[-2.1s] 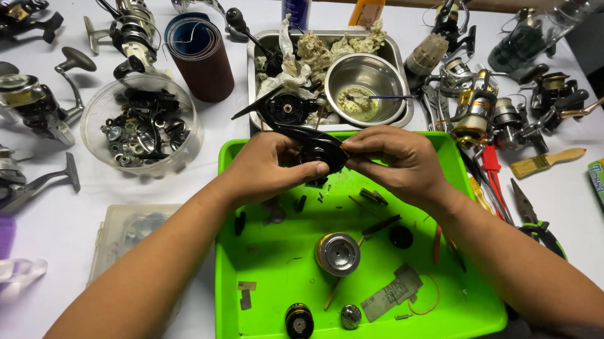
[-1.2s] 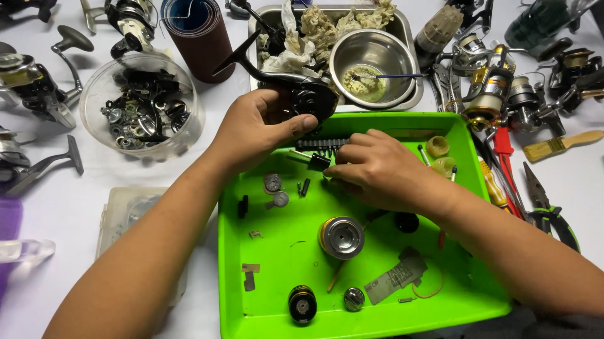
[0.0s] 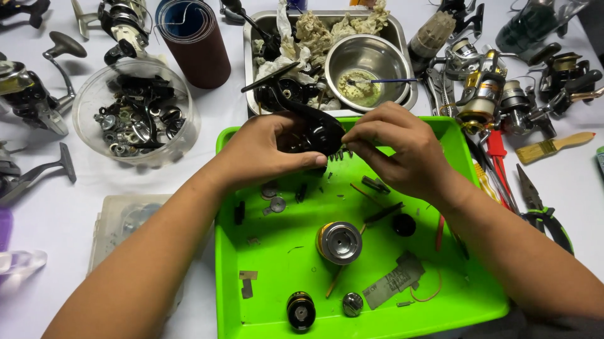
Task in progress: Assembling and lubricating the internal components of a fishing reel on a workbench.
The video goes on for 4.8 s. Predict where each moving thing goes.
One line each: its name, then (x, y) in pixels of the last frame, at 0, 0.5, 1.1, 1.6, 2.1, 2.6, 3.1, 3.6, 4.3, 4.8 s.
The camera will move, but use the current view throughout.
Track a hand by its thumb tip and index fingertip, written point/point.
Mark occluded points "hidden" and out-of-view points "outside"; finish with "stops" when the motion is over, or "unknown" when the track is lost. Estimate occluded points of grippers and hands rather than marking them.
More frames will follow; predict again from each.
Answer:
black fishing reel body: (310, 127) (318, 140) (314, 143) (301, 112) (301, 112) (308, 123) (313, 129) (308, 114) (300, 107) (313, 121)
left hand: (326, 160)/(320, 140) (335, 173)/(325, 148) (333, 173)/(326, 147) (316, 142)/(308, 128) (316, 141)/(308, 128) (322, 158)/(316, 135) (322, 163)/(311, 136) (320, 144)/(315, 121) (312, 130)/(308, 118) (321, 141)/(316, 132)
right hand: (348, 141)/(345, 139) (337, 133)/(335, 131) (333, 135)/(333, 131) (333, 163)/(336, 160) (334, 173)/(339, 167) (355, 127)/(353, 130) (351, 128)/(350, 130) (357, 129)/(360, 124) (325, 166)/(322, 168) (334, 140)/(331, 146)

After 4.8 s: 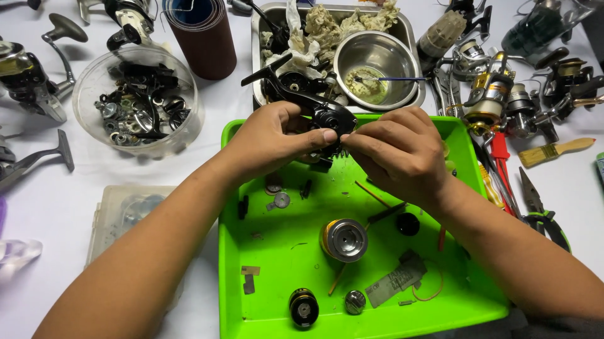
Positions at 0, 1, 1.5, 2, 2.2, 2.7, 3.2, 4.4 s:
black fishing reel body: (324, 116) (325, 122) (321, 108) (320, 108) (320, 108) (319, 107) (308, 91) (290, 74)
gold and silver reel spool: (344, 240) (344, 240) (344, 240) (344, 240) (344, 240) (420, 246) (394, 281) (401, 289)
left hand: (333, 136)/(326, 127) (327, 135)/(324, 129) (320, 116)/(308, 112) (318, 118)/(317, 112) (316, 117)/(316, 112) (316, 118)/(316, 111) (308, 104)/(308, 91) (285, 84)/(259, 95)
right hand: (347, 136)/(344, 142) (349, 145)/(342, 150) (402, 118)/(404, 107) (426, 217)/(416, 190) (373, 286)/(348, 228) (436, 266)/(409, 233) (403, 310)/(378, 294) (416, 254)/(415, 222)

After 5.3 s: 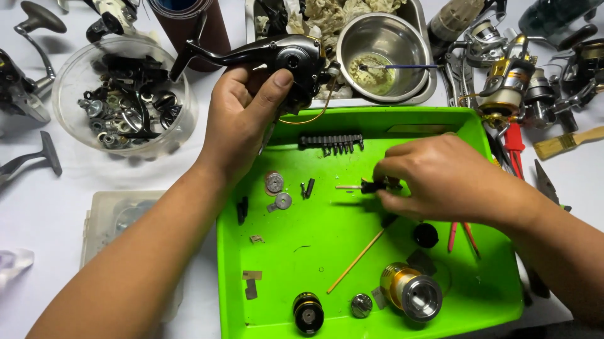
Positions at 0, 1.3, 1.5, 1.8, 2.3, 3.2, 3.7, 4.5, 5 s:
black fishing reel body: (287, 60) (306, 78) (319, 89) (328, 127) (324, 146) (326, 160) (324, 164) (317, 160) (314, 152)
black cap with metal pin: (370, 187) (391, 252) stops
left hand: (288, 75)/(248, 95) (314, 94)/(312, 85) (328, 115)/(321, 93) (344, 162)/(338, 140) (339, 174)/(339, 148) (339, 196)/(321, 171) (335, 194)/(321, 179) (332, 188)/(322, 173) (330, 176)/(335, 149)
right hand: (382, 194)/(393, 186) (350, 166)/(354, 161) (386, 141)/(381, 142) (367, 139)/(366, 135) (340, 152)/(334, 147) (337, 161)/(326, 157) (338, 169)/(315, 158) (324, 157)/(319, 146) (334, 151)/(323, 141)

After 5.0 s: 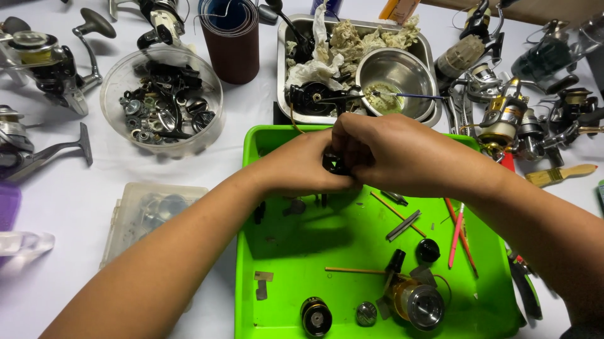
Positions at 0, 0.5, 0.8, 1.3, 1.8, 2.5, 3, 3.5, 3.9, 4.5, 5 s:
black fishing reel body: (335, 161) (347, 151) (350, 150) (360, 140) (357, 100) (392, 184) (371, 191) (370, 192) (370, 186) stops
yellow and white screwdriver: (498, 205) (498, 205) (498, 205) (498, 205) (498, 205) (498, 205) (498, 207) (581, 181) outside (515, 114) (495, 125)
left hand: (349, 184)/(353, 161) (355, 166)/(354, 133) (356, 160)/(355, 126) (356, 152)/(357, 116) (346, 115)/(342, 69) (379, 210)/(361, 158) (361, 214)/(345, 166) (363, 212)/(347, 167) (362, 204)/(346, 161) stops
right hand: (356, 161)/(346, 151) (367, 160)/(335, 120) (372, 160)/(343, 133) (414, 144)/(409, 106) (521, 218)/(523, 185) outside (505, 222)/(512, 202) (549, 196)/(557, 200) outside (494, 155)/(517, 79) (479, 164)/(501, 91)

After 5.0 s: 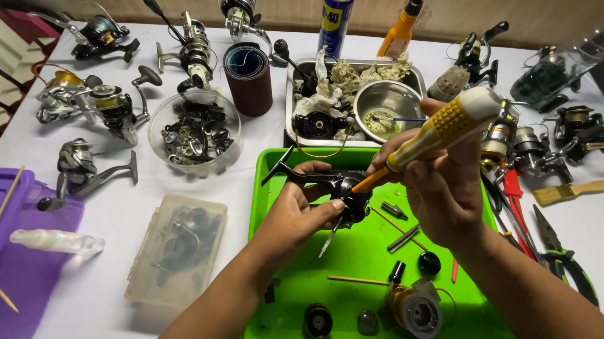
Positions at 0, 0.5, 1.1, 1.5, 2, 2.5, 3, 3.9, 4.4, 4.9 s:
yellow and white screwdriver: (434, 135) (426, 141) (428, 154) (426, 151) (425, 156) (427, 160) (432, 162) (436, 168) (430, 167) (426, 166)
left hand: (340, 204)/(329, 170) (340, 205)/(330, 171) (339, 207)/(331, 174) (347, 214)/(338, 179) (348, 217)/(334, 177) (348, 215)/(333, 176) stops
right hand: (418, 165)/(427, 107) (407, 170)/(411, 117) (411, 180)/(408, 132) (398, 183)/(479, 110) (424, 178)/(467, 121) (449, 174)/(468, 123) (429, 185)/(472, 132) (422, 191)/(469, 140) (440, 184)/(465, 135) (426, 186)/(457, 139)

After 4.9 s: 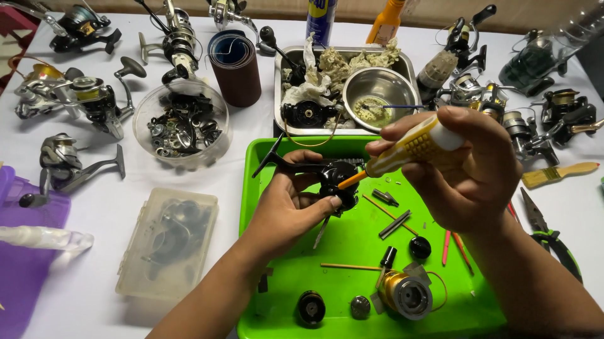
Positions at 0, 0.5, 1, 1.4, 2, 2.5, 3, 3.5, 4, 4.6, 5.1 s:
black fishing reel body: (333, 182) (342, 187) (345, 188) (346, 189) (343, 188) (339, 184) stops
yellow and white screwdriver: (412, 149) (450, 122) (440, 116) (439, 118) (432, 131) (416, 138) (420, 136) (416, 135) (412, 139) (413, 135) (408, 131)
left hand: (338, 200)/(321, 162) (345, 207)/(329, 167) (344, 209)/(331, 170) (344, 210)/(332, 170) (343, 208)/(331, 171) (340, 203)/(332, 158) (341, 207)/(337, 164) (339, 204)/(335, 163) stops
right hand: (413, 169)/(441, 120) (460, 140)/(521, 64) (447, 128)/(506, 61) (447, 129)/(502, 64) (433, 152)/(485, 92) (428, 157)/(461, 104) (438, 146)/(457, 95) (427, 160)/(446, 99) (406, 157)/(438, 104) (405, 155)/(447, 107) (401, 150)/(447, 81)

